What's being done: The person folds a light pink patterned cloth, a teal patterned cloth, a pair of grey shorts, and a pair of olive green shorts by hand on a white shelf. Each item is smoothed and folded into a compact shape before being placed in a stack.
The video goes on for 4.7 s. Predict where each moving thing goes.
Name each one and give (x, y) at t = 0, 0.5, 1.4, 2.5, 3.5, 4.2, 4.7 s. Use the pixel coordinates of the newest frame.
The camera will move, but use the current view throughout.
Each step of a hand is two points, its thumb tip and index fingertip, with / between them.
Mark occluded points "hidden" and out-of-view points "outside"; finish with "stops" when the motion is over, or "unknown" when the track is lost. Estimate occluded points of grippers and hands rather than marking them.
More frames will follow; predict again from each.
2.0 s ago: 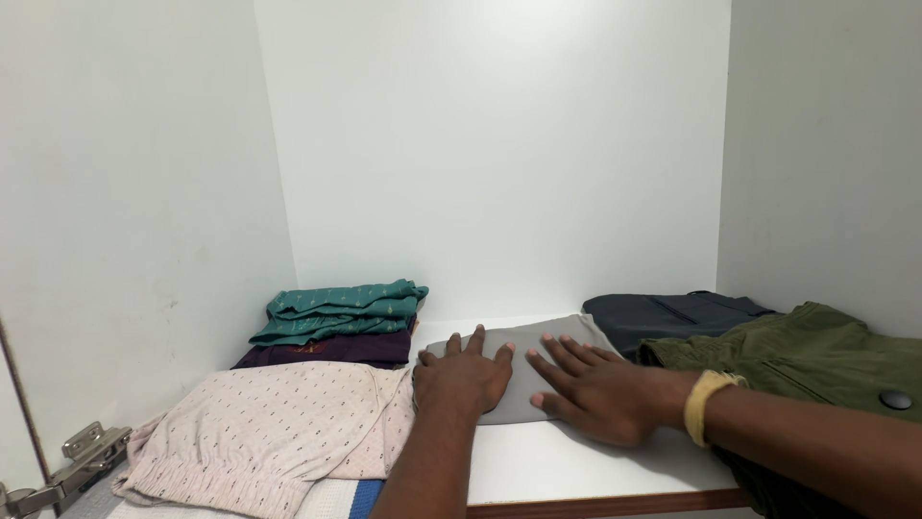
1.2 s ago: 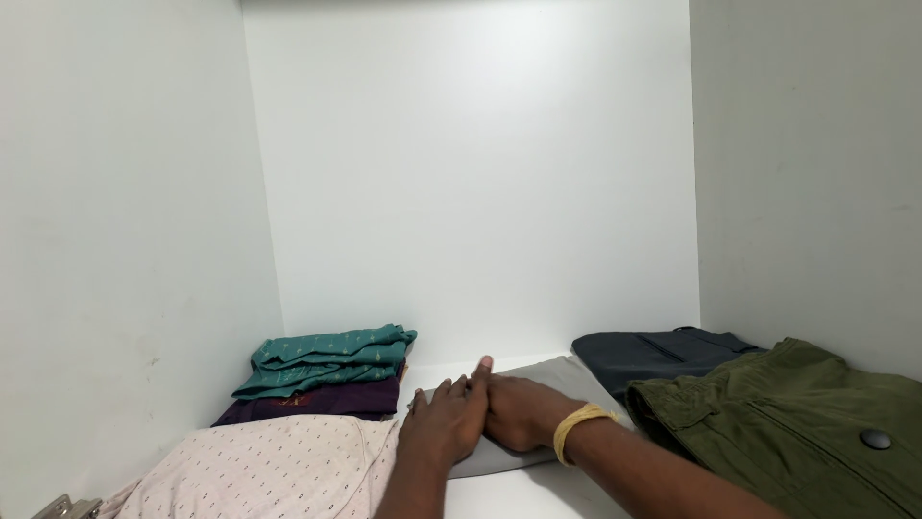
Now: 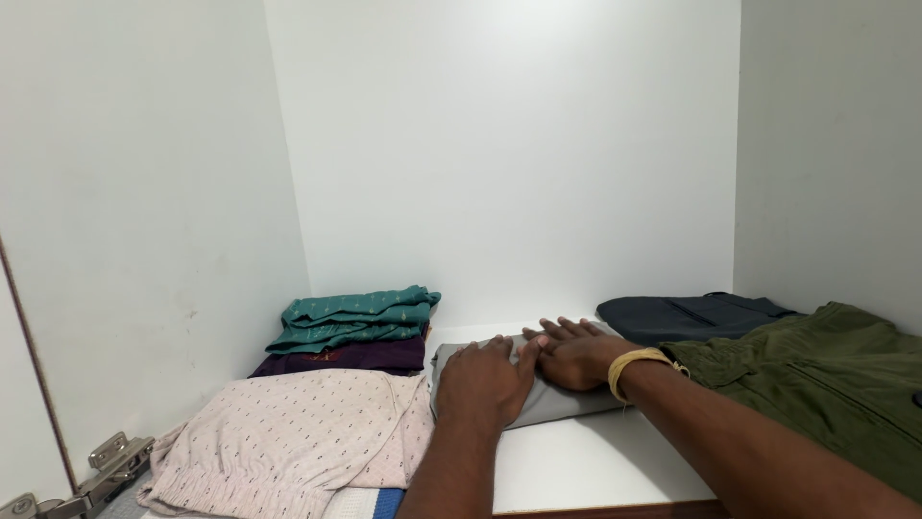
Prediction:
grey shorts: (533, 378) (533, 378) (533, 378) (533, 378) (537, 344) (526, 335) (537, 304)
left hand: (536, 343)/(501, 346) (530, 349)/(501, 341) (521, 356)/(499, 337) (516, 349)/(489, 328) (472, 373)/(456, 343) (489, 347)/(430, 363) (470, 345)/(428, 302)
right hand: (529, 356)/(529, 333) (543, 371)/(542, 336) (547, 341)/(575, 322) (583, 378)/(567, 338) (587, 376)/(575, 304) (588, 321)/(613, 241) (607, 271)/(657, 215)

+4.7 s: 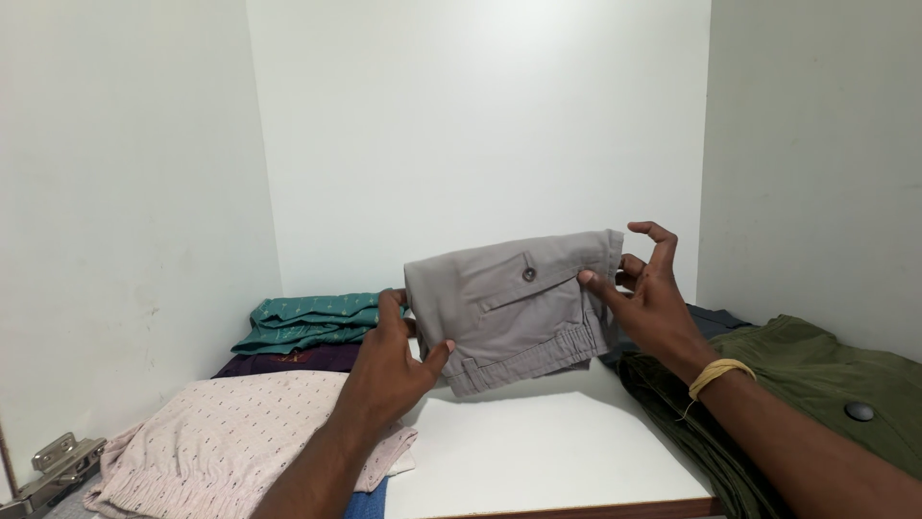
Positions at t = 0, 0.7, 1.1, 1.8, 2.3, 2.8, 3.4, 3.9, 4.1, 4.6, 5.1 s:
grey shorts: (513, 308) (511, 354) (512, 372) (510, 380) (505, 376) (506, 377) (506, 375) (507, 377) (505, 377) stops
left hand: (449, 347)/(409, 304) (435, 349)/(419, 304) (441, 350)/(424, 339) (481, 376)/(452, 374) (443, 342)/(419, 376) (455, 371)/(416, 375) (457, 372)/(421, 370) (458, 369)/(419, 360) (461, 367)/(416, 363) (460, 366)/(429, 364) (457, 366)/(428, 367)
right hand: (583, 279)/(632, 227) (569, 296)/(578, 293) (565, 305)/(583, 296) (533, 344)/(559, 364) (537, 333)/(550, 345) (541, 340)/(552, 363) (557, 356)/(541, 328) (555, 355)/(544, 344) (553, 356)/(542, 344) (550, 354)/(539, 347) (533, 343)/(528, 315)

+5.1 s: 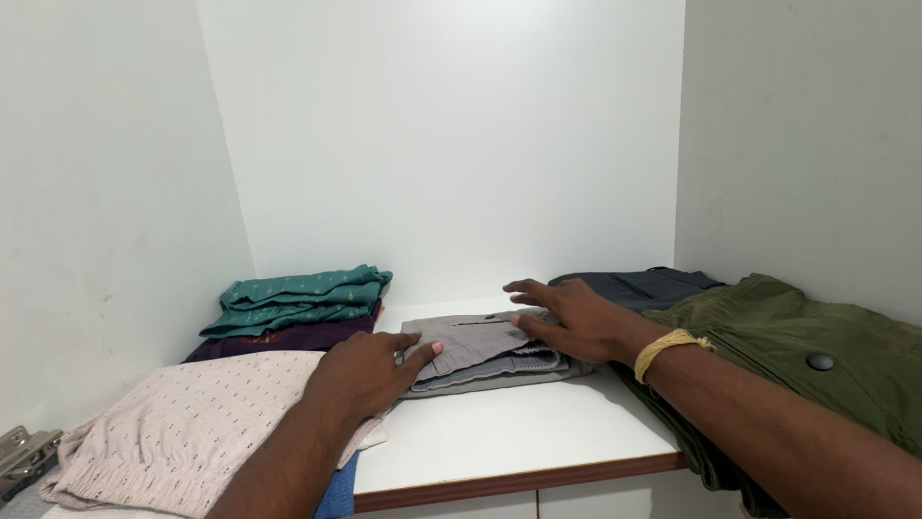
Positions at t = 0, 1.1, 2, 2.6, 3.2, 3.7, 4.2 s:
grey shorts: (483, 352) (493, 370) (497, 375) (498, 376) (433, 329) (284, 360) (255, 349)
left hand: (440, 348)/(412, 350) (486, 323)/(445, 360) (475, 339)/(422, 374) (464, 364)/(396, 337) (392, 289)/(386, 246) (215, 326)/(217, 295) (167, 331)/(164, 302)
right hand: (517, 321)/(512, 292) (513, 311)/(517, 303) (541, 323)/(569, 332) (542, 334)/(569, 347) (535, 321)/(557, 340) (535, 340)/(556, 356) (538, 343)/(561, 357)

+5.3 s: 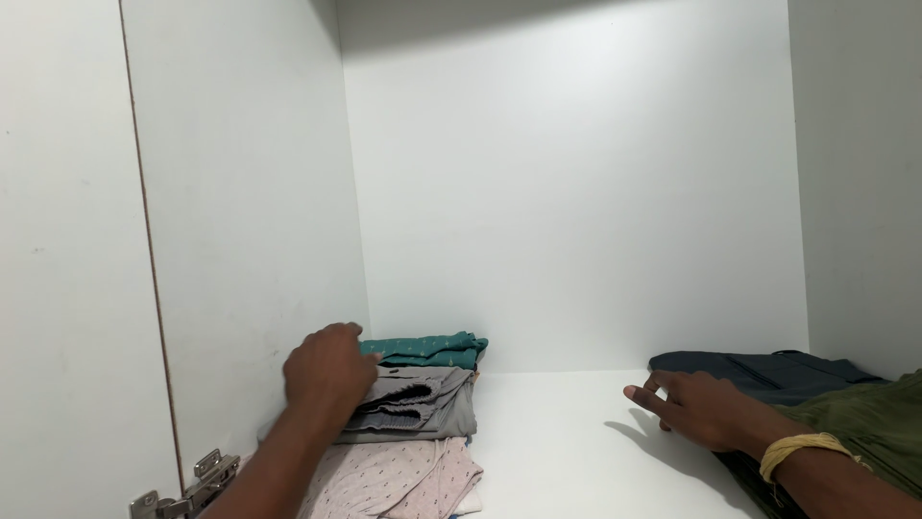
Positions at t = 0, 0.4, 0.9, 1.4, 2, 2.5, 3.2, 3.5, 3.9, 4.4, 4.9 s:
grey shorts: (386, 402) (410, 377) stops
olive green shorts: (857, 447) (857, 447) (857, 447) (857, 447) (857, 447) (857, 447) (857, 447) (857, 447) (857, 447) (654, 400) (640, 424)
left hand: (371, 358)/(358, 336) (449, 380)/(404, 369) (440, 344)/(421, 361) (428, 349)/(418, 369) (425, 359)/(418, 378) (413, 361)/(400, 374) (413, 359)/(405, 371) (414, 364)/(405, 371) (424, 355)/(414, 368) (436, 355)/(428, 364) (448, 349)/(440, 359)
right hand: (630, 387)/(654, 409) (630, 387)/(655, 412) (628, 344)/(653, 358) (711, 369)/(724, 380) (695, 369)/(715, 380) (656, 367)/(684, 379) (671, 378)/(690, 378) (641, 377)/(663, 377) (587, 392)/(606, 383) (511, 437)/(516, 417) (590, 424)/(632, 384)

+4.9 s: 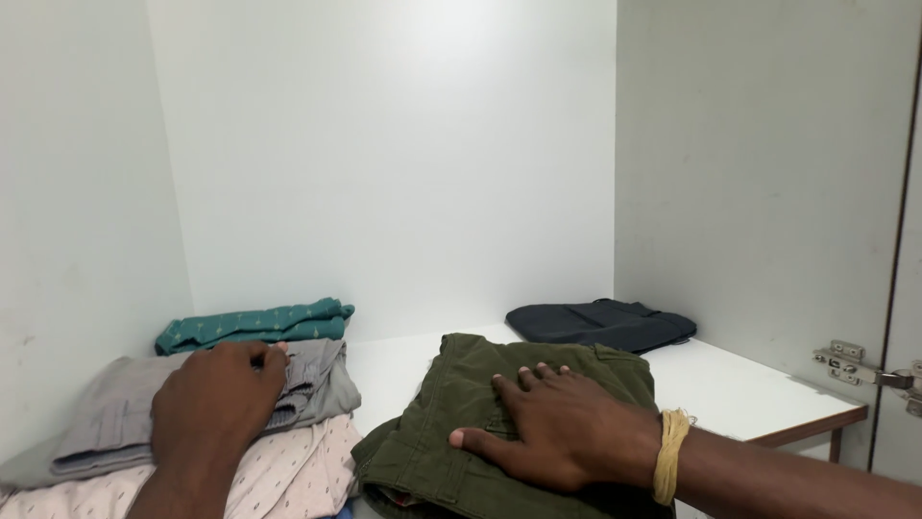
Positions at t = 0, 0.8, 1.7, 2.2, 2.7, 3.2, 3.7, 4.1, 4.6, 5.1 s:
olive green shorts: (511, 430) (492, 428) (458, 405) stops
left hand: (279, 353)/(269, 364) (270, 354)/(260, 367) (425, 315)/(409, 306) (439, 352)/(399, 354) (439, 340)/(417, 338) (440, 377)/(397, 371) (430, 355)/(418, 347) (411, 356)/(415, 385) (423, 364)/(412, 393) (429, 337)/(424, 369)
right hand: (457, 435)/(500, 375) (445, 430)/(439, 389) (436, 340)/(435, 333) (445, 364)/(441, 359) (473, 355)/(466, 351) (481, 348)/(493, 365) (477, 346)/(487, 333) (437, 439)/(417, 405) (443, 486)/(397, 447) (388, 459)/(408, 409)

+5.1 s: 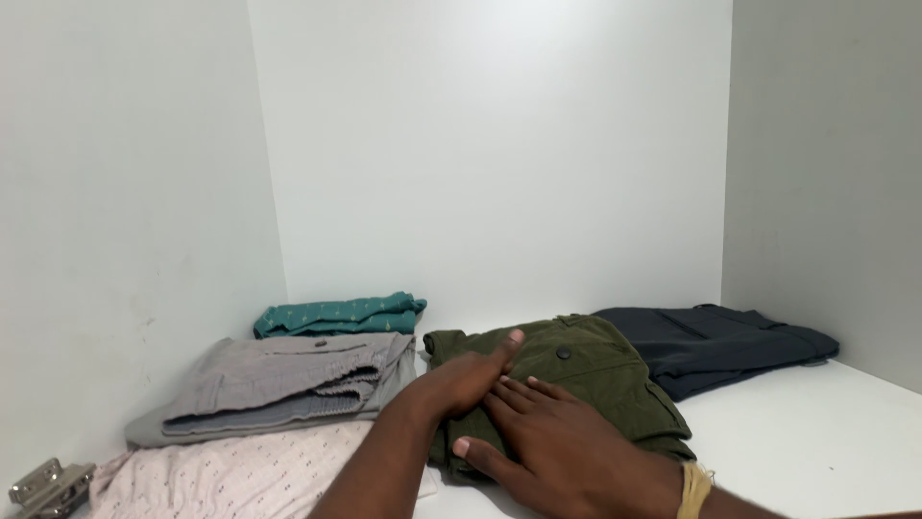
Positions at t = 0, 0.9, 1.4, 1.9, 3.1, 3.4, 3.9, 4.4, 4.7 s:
olive green shorts: (553, 398) (553, 398) (553, 398) (553, 398) (553, 398) (553, 398) (558, 298) (571, 338) (560, 344)
left hand: (508, 327)/(499, 360) (523, 377)/(506, 362) (534, 378)/(506, 356) (571, 408)/(533, 349) (556, 356)/(542, 372) (549, 350)/(531, 372) (479, 304)/(481, 302) (467, 350)/(464, 336) (459, 354)/(461, 313)
right hand: (470, 445)/(487, 398) (539, 411)/(534, 363) (583, 467)/(571, 417) (571, 391)/(564, 348) (593, 434)/(590, 373) (603, 454)/(603, 396) (616, 251)/(631, 262) (639, 378)/(642, 352) (644, 395)/(634, 356)

